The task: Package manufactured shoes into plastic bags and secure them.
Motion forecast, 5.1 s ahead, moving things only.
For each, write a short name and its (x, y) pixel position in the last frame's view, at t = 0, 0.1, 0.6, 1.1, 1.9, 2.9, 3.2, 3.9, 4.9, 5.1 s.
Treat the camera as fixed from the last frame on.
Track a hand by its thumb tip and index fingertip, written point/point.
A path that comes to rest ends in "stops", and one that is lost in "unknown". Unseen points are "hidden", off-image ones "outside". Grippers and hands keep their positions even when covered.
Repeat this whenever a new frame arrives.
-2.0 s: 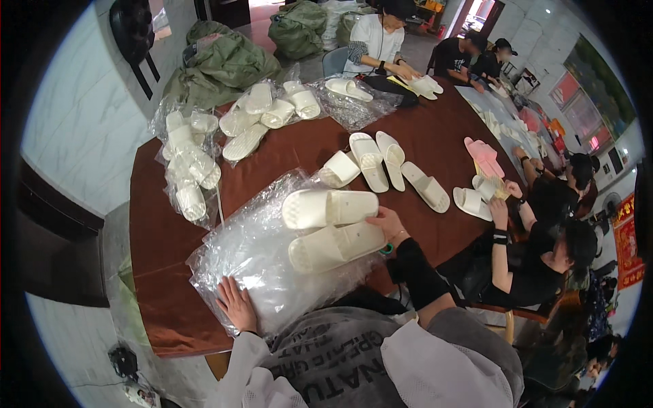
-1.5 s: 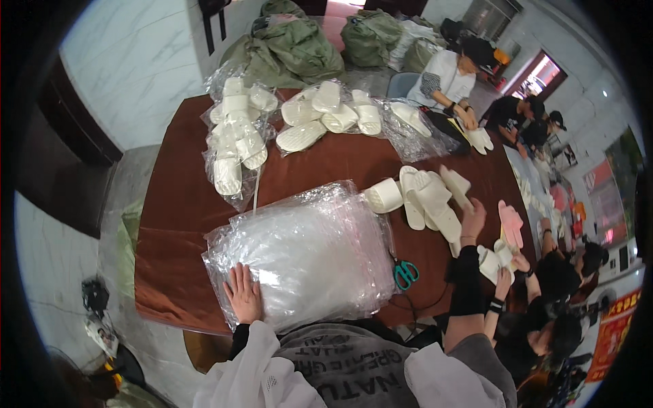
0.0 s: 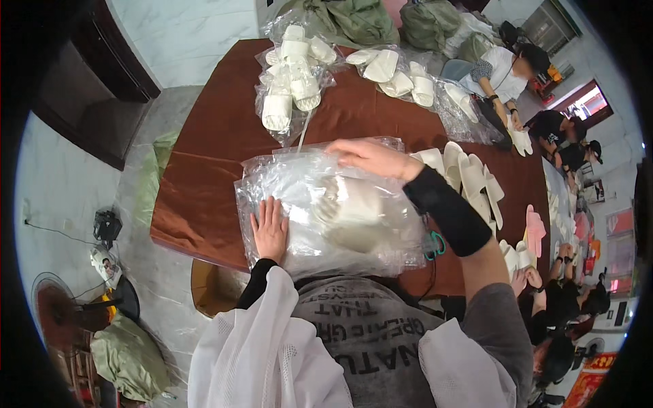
pair of white slippers: (352, 214) (352, 214) (352, 214) (343, 219) (334, 220) (325, 217) (331, 219) (373, 209) (573, 159) (573, 189)
clear plastic bag: (342, 199) (337, 202) (333, 205) (328, 211) (321, 214) (311, 205) (310, 206) (319, 201) (335, 203) (335, 203)
right hand: (351, 161)/(343, 159) (351, 145)/(346, 141) (384, 206)/(383, 199) (363, 223)/(368, 215) (346, 203)/(351, 199) (341, 202)/(348, 196) (346, 200)/(352, 190) (385, 199)/(389, 192) (557, 183)/(551, 186) (440, 203)/(436, 205)

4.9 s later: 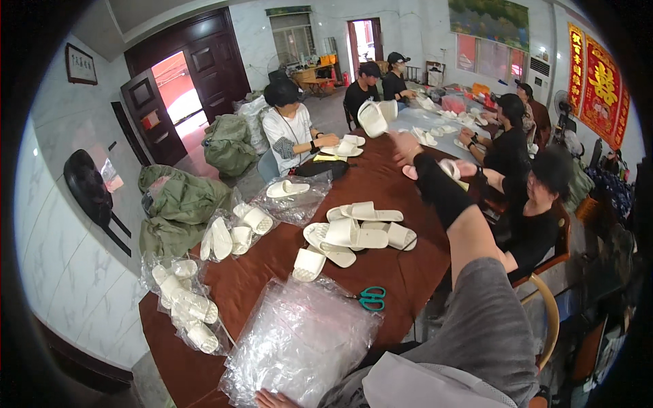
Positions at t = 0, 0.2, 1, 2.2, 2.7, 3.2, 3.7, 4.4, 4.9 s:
pair of white slippers: (377, 116) (403, 127) hidden hidden hidden hidden hidden hidden hidden
left hand: (283, 390)/(264, 387) (282, 388)/(264, 384) (282, 389)/(265, 386) (281, 391)/(265, 387) (282, 390)/(265, 387) (282, 390)/(266, 386) (284, 389)/(267, 385) (258, 396)/(259, 393) (199, 362)/(181, 360)
right hand: (390, 145)/(392, 150) (347, 272)/(347, 276) (332, 328)/(332, 323) (332, 341)/(317, 330) (331, 351)/(313, 347) (320, 351)/(306, 346) (318, 342)/(309, 335) unknown

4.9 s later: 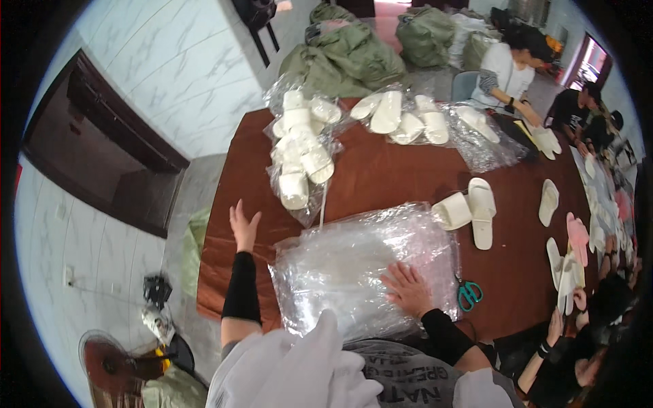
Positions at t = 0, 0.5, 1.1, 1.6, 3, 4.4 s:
white slide slipper: (293, 184) (302, 183) (327, 180) (351, 257) (356, 256) (361, 261)
white slide slipper: (315, 160) (320, 159) (382, 208) (374, 307) (374, 307) (384, 308)
clear plastic bag: (303, 181) (308, 173) (347, 200) (358, 286) (360, 277) (334, 299)
left hand: (261, 213)/(243, 200) (296, 192)/(294, 190) (289, 198)/(294, 175) (308, 241)/(304, 221) (321, 284)/(321, 275) (288, 298)/(283, 291)
right hand: (389, 297)/(384, 277) (387, 295)/(384, 275) (381, 293)/(377, 274) (386, 291)/(384, 277) (381, 261)/(387, 250) (398, 259)/(399, 251)

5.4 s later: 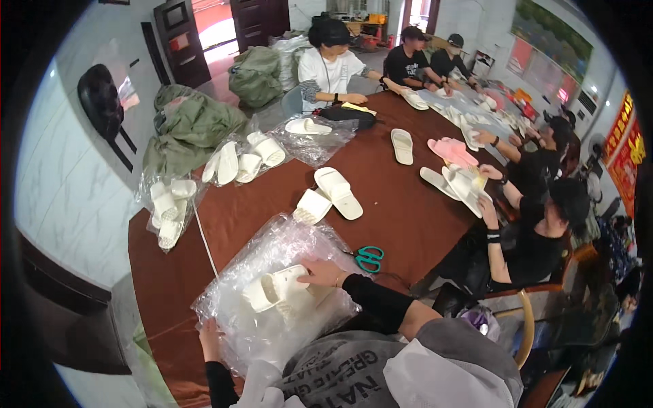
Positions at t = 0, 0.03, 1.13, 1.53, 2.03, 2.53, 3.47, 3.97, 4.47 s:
white slide slipper: (278, 287) (279, 285) (275, 292) (286, 286) (331, 220) (286, 274) (293, 275) (297, 282) (276, 297)
white slide slipper: (304, 302) (305, 300) (310, 299) (318, 302) (363, 239) (329, 280) (327, 286) (308, 267) (307, 300)
clear plastic bag: (260, 306) (261, 303) (264, 295) (267, 301) (272, 298) (272, 303) (271, 301) (279, 288) (279, 288)
left hand: (210, 318)/(215, 318) (210, 316)/(217, 317) (240, 326)/(232, 320) (230, 333)/(224, 329) (225, 332)/(225, 330) (226, 330)/(228, 325) (233, 310)/(234, 305) (270, 340)/(254, 324) (253, 323)/(253, 316)
right hand: (299, 281)/(300, 268) (301, 280)/(303, 266) (297, 288)/(314, 282) (314, 277)/(321, 272) (370, 224)/(366, 223) (323, 263)/(316, 258) (326, 269)/(324, 265) (326, 267)/(325, 264) (320, 269)/(319, 270)

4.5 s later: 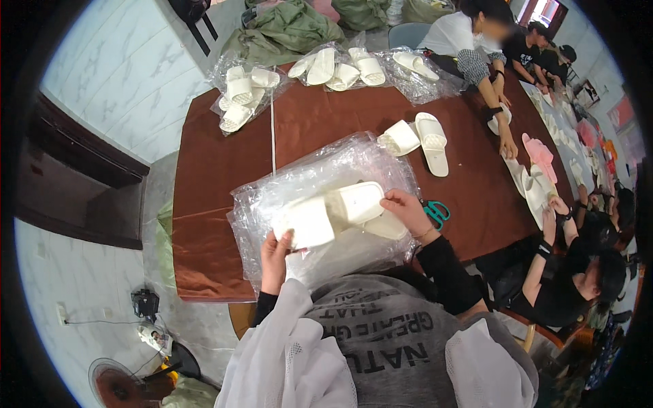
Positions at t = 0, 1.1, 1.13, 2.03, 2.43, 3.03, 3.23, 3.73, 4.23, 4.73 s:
white slide slipper: (326, 215) (292, 217) (294, 215) (283, 209) (273, 203) (267, 183) (278, 181) (284, 182) (268, 216) (299, 208)
green-handled scissors: (436, 212) (421, 206) (422, 205) (455, 203) (524, 280) (509, 307) (510, 317) (516, 297) (457, 238) (336, 240)
left hand: (293, 236)/(295, 228) (279, 246)/(278, 240) (278, 246)/(278, 240) (311, 245)/(313, 233) (303, 244)/(304, 232) (297, 232)/(296, 221) (310, 223)/(310, 213) (318, 215)/(318, 206) (275, 231)/(274, 224) (294, 240)/(293, 237)
right hand: (383, 203)/(382, 203) (424, 214)/(425, 201) (423, 214)/(424, 200) (446, 204)/(443, 191) (524, 280)/(522, 263) (503, 309)/(503, 297) (504, 318)/(505, 307) (508, 297)/(508, 284) (435, 247)/(439, 217) (343, 245)/(342, 235)

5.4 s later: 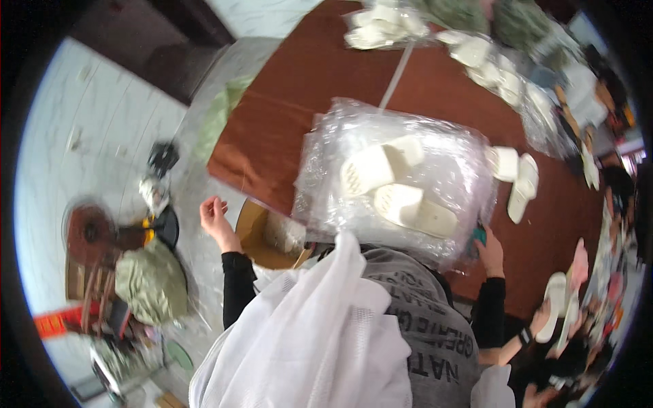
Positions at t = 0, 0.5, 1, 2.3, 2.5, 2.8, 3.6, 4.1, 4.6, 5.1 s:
white slide slipper: (380, 165) (380, 165) (378, 152) hidden hidden hidden (577, 208) (564, 206) (564, 206) hidden
white slide slipper: (414, 210) (419, 206) (414, 193) (419, 213) (419, 223) (415, 215) (574, 226) hidden hidden hidden
left hand: (216, 199)/(216, 198) (230, 195)/(222, 190) (344, 172)/(339, 157) (430, 170)/(431, 158) (447, 180)/(448, 171) (437, 163)/(438, 159) (353, 179)/(349, 155) (353, 183)/(345, 160) (344, 144)/(346, 144) (358, 183)/(359, 156)
right hand: (477, 241)/(484, 226) (461, 216)/(457, 209) (414, 202)/(413, 198) (421, 218)/(428, 207) (417, 232)/(422, 212) (412, 241)/(419, 233) (537, 206)/(534, 202) (449, 201)/(461, 181) (433, 197)/(442, 175) (433, 197)/(443, 177)

